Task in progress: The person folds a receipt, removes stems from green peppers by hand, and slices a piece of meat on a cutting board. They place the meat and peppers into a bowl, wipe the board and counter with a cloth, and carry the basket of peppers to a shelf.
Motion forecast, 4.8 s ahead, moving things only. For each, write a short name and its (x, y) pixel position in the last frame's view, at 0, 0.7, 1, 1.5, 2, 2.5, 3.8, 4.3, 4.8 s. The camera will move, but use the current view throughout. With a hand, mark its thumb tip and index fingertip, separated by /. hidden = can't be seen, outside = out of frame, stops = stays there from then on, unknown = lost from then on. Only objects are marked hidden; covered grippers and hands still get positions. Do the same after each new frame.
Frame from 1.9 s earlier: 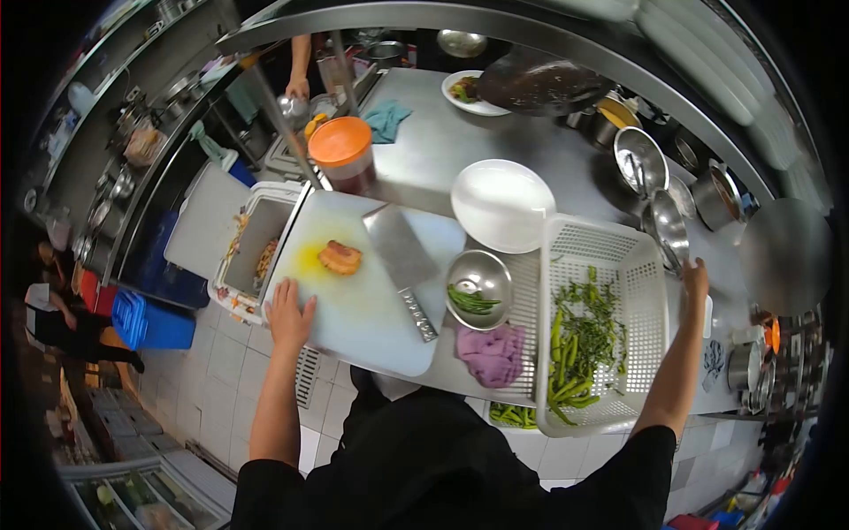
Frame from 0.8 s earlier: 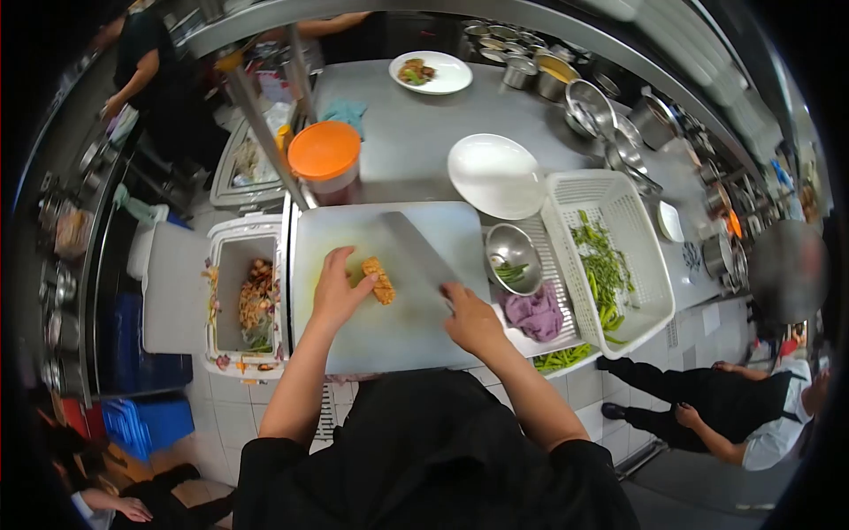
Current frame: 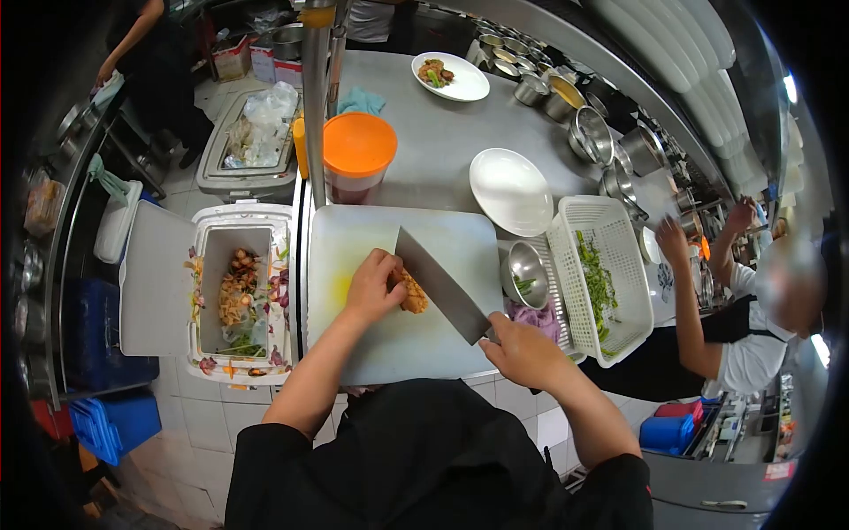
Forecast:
steel cleaver: (444, 291) (412, 264) (442, 293) (422, 292) (443, 319) (482, 297) (479, 296) (474, 292) (434, 284)
roast pork belly: (410, 291) (409, 294) (411, 295) (406, 292) (411, 288) (418, 284) (407, 288) (423, 303) (417, 302)
left hand: (400, 282)/(398, 265) (402, 283)/(399, 267) (402, 284)/(398, 265) (400, 283)/(398, 265) (398, 279)/(396, 267) (397, 316)/(395, 309) (444, 282)/(421, 246) (444, 324)/(435, 286) (451, 326)/(438, 303)
right hand: (485, 341)/(497, 326) (437, 298)/(450, 287) (470, 333)/(480, 319) (445, 329)/(451, 320) (472, 359)/(478, 342) (501, 340)/(509, 334) (506, 341)/(509, 328) (513, 345)/(518, 336) (473, 333)/(477, 321)

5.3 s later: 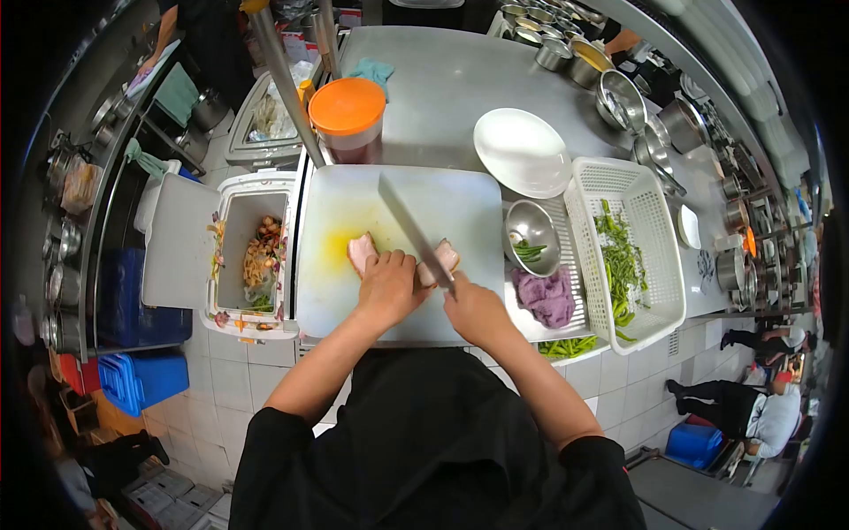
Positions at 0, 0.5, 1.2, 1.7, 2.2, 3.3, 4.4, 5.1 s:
steel cleaver: (418, 238) (438, 218) (448, 232) (390, 258) (362, 245) (368, 235) hidden (287, 214)
roast pork belly: (402, 260) (403, 261) (385, 243) (374, 270) (374, 269) (373, 275) (373, 275) (381, 268)
left hand: (425, 289)/(410, 266) (425, 290)/(414, 259) (382, 255)/(364, 244) (371, 285)/(363, 260) (368, 289)/(359, 263) (310, 279)/(306, 279) (286, 307)/(290, 320) (379, 286)/(361, 260)
right hand: (449, 292)/(458, 283) (466, 276)/(475, 267) (470, 283)/(482, 278) (434, 303)/(443, 291) (398, 284)/(407, 274) (410, 275)/(413, 261) (284, 222)/(285, 220) (381, 248)/(385, 235)

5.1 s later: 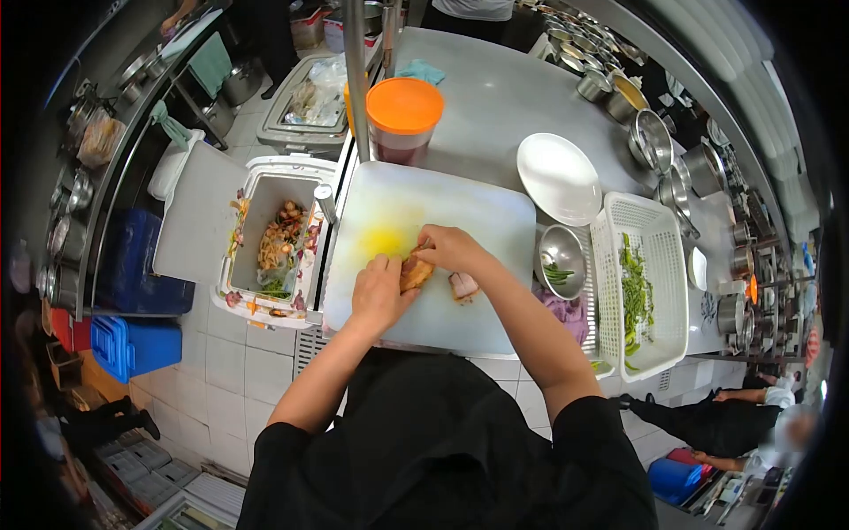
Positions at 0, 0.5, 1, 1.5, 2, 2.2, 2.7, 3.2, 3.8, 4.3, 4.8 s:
roast pork belly: (417, 272) (478, 279) (478, 277) (500, 259) (559, 198) (557, 198) (559, 198) (559, 198) (558, 196) (625, 192) (695, 347)
white oval plate: (558, 179) (558, 179) (558, 179) (558, 179) (558, 179) (558, 179) (558, 179) (558, 179) (564, 177) (638, 176) (706, 329)
small steel bowl of green peppers: (560, 261) (560, 261) (560, 261) (560, 261) (560, 261) (560, 261) (556, 265) (569, 157) (568, 160) (625, 141) (717, 312)
left hand: (414, 290)/(401, 261) (473, 297)/(468, 266) (462, 307)/(466, 260) (480, 277)/(499, 229) (545, 201)/(569, 178) (544, 202)/(565, 180) (508, 195)/(516, 166) (457, 231)/(462, 206) (424, 234)/(421, 215) stops
right hand: (420, 252)/(424, 239) (486, 260)/(491, 249) (500, 284)/(494, 243) (513, 272)/(517, 228) (562, 210)/(575, 189) (563, 212)/(574, 191) (582, 279)/(587, 269) (583, 176)/(584, 177) (569, 208)/(563, 207) (624, 214)/(617, 204) (690, 371)/(689, 362)

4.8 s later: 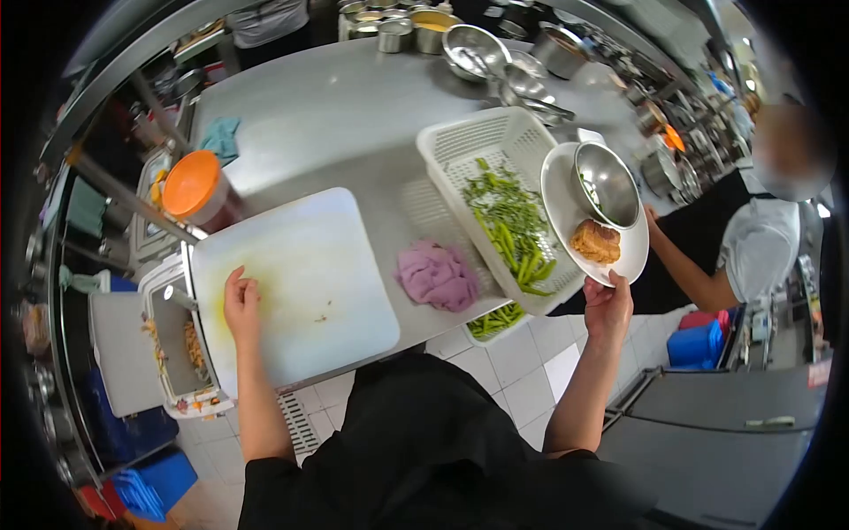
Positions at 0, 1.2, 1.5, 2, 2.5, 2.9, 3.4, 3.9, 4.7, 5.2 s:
roast pork belly: (596, 241) (722, 280) (722, 280) hidden hidden hidden hidden hidden hidden hidden
white oval plate: (594, 215) (729, 321) (729, 321) (729, 321) hidden hidden hidden hidden hidden hidden
purple cloth: (436, 276) (362, 307) (329, 303) (222, 372) (334, 219) (178, 415) (266, 267) (244, 316) (201, 339) (341, 395)
left hand: (253, 281)/(245, 266) (395, 325)/(386, 312) (354, 432)/(349, 426) (315, 504)/(313, 508) (311, 502)/(311, 504) (286, 472)/(289, 473) (185, 389)/(189, 388) (179, 277)/(168, 261) (131, 351)/(133, 343) (196, 356)/(196, 341)
right hand: (614, 268)/(609, 258) (567, 315)/(563, 304) (346, 324)/(345, 280) (221, 384)/(214, 374) (300, 225)/(307, 213) (176, 408)/(167, 403) (258, 289)/(256, 276) (232, 335)/(222, 319) (190, 357)/(183, 348) (341, 420)/(329, 397)

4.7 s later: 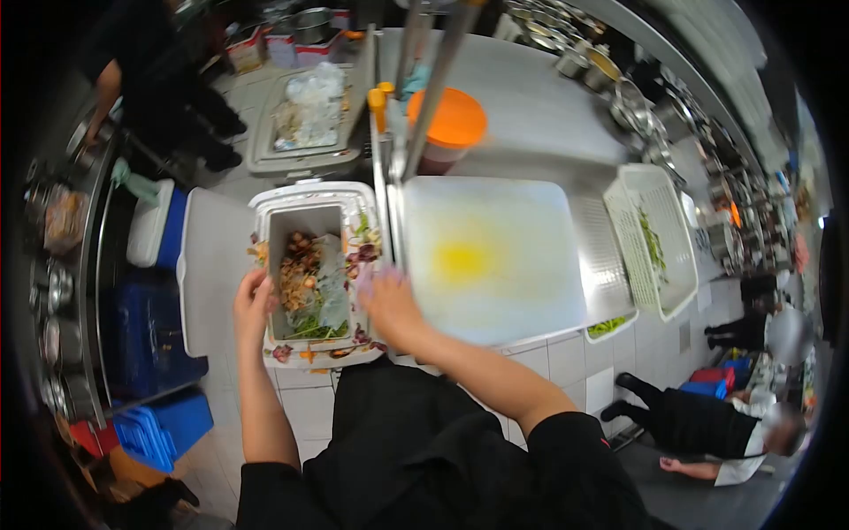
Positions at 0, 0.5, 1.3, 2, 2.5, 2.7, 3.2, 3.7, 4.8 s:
purple cloth: (375, 281) (554, 356) (595, 278) stops
bunch of green peppers: hidden hidden (679, 282) (650, 270) (676, 256) (681, 258) (678, 255) stops
left hand: (269, 275)/(268, 265) (457, 300)/(451, 283) (636, 272)/(633, 269) (656, 290)/(655, 278) (678, 258)/(675, 253) (686, 256)/(682, 251) (680, 268)/(684, 240) (674, 258)/(670, 250) (677, 237)/(679, 241)
right hand: (374, 300)/(366, 287) (580, 373)/(583, 352) (620, 342)/(618, 334) (710, 290)/(706, 286) (697, 276)/(693, 270) (690, 274)/(686, 268) (691, 260)/(688, 260) (681, 245)/(677, 240) (679, 258)/(676, 260)

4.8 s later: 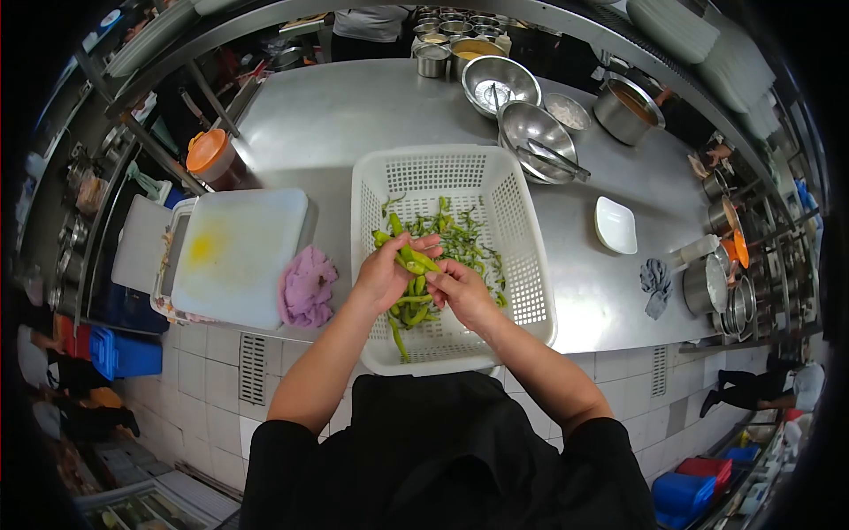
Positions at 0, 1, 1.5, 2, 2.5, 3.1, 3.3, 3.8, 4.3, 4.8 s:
bunch of green peppers: (409, 257) (406, 263) (399, 276) (388, 258) (427, 275) (392, 251) (388, 249) (411, 262) (403, 263) (404, 273)
left hand: (404, 231)/(418, 240) (404, 234)/(424, 243) (402, 242)/(428, 256) (396, 242)/(398, 239) (444, 281)/(433, 258) (409, 245)/(404, 236) (405, 243)/(398, 227) (429, 258)/(420, 254) (421, 258)/(415, 253) (418, 263)/(417, 265)
right hand: (430, 271)/(433, 276) (444, 283)/(438, 275) (416, 303)/(403, 294) (450, 288)/(449, 281) (451, 251)/(454, 260) (451, 272)/(447, 264) (440, 296)/(439, 286) (429, 278)/(431, 276) (424, 294)/(429, 292) (423, 306)/(421, 302)

